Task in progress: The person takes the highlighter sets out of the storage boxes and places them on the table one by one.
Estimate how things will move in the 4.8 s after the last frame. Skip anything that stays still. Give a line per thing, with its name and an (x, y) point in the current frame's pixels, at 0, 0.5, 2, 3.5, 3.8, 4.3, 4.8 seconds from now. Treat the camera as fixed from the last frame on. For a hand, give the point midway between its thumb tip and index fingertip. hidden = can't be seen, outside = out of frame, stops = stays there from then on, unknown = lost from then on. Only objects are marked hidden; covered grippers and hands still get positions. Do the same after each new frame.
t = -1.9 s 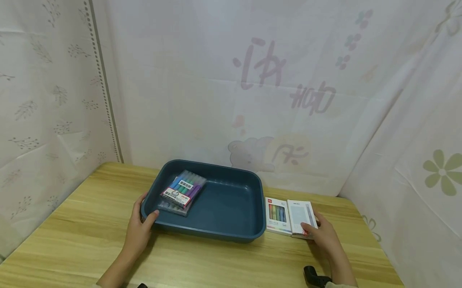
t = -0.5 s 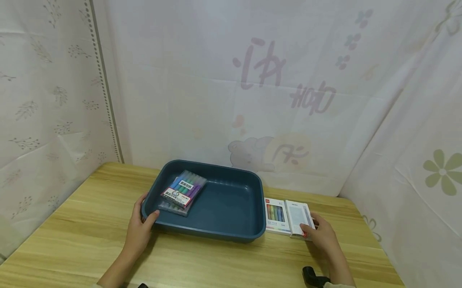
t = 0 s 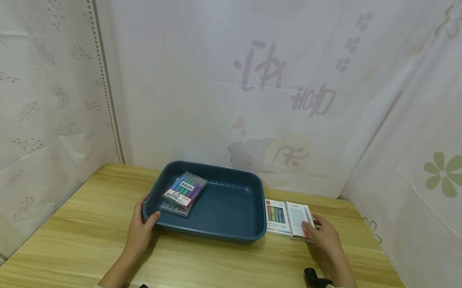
right hand: (317, 218) (315, 213) (267, 196) (225, 186) (219, 187) (214, 186) (210, 189)

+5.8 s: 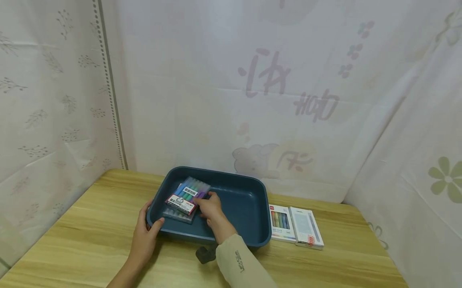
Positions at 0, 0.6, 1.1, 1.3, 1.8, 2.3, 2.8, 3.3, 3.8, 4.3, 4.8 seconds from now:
blue, green and purple highlighter pack: (188, 195) (189, 196) (189, 198) (190, 198) (192, 198) (195, 198) (198, 196) (214, 196) (242, 199) (266, 203) (283, 201)
right hand: (210, 196) (210, 198) (209, 198) (210, 197) (208, 197) (211, 198) (216, 197) (234, 197) (264, 201) (288, 205) (306, 204)

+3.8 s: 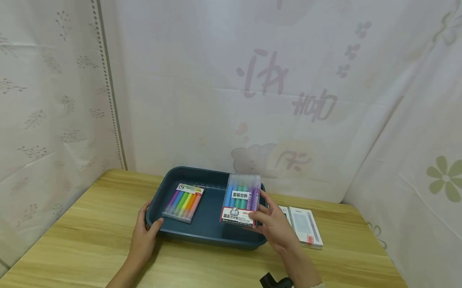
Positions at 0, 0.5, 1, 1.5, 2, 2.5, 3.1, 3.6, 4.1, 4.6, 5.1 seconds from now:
blue, green and purple highlighter pack: (241, 199) (265, 202) (282, 201) (301, 197) (314, 200) (322, 202) (334, 207) (338, 213) (336, 220) (334, 225) (332, 227)
right hand: (263, 201) (287, 204) (305, 204) (326, 203) (338, 206) (349, 207) (362, 210) (364, 215) (364, 223) (360, 227) (357, 229)

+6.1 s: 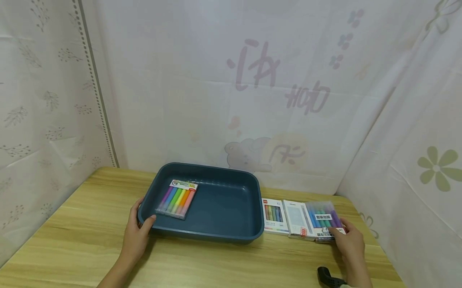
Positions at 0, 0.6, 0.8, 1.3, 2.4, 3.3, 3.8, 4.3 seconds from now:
right hand: (347, 224) (345, 226) (344, 226) (344, 227) (345, 227) (329, 209) (315, 205) (294, 202)

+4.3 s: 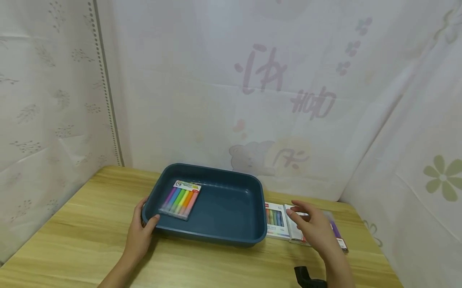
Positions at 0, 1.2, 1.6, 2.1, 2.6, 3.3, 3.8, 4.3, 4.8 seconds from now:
right hand: (297, 206) (242, 208) (229, 207) (217, 207) (208, 202) (200, 198) (193, 200) stops

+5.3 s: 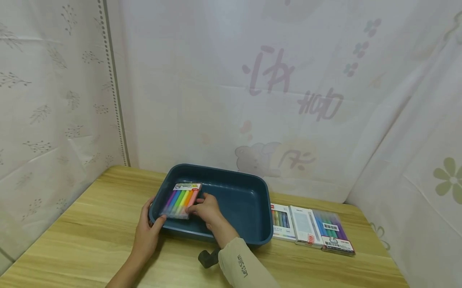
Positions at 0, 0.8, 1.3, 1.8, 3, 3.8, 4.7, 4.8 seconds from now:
rainbow neon highlighter pack: (181, 201) (181, 204) (179, 205) (179, 205) (189, 195) (200, 194) (237, 197) (243, 196)
right hand: (203, 203) (198, 202) (196, 203) (195, 202) (208, 196) (222, 195) (261, 199) (267, 200)

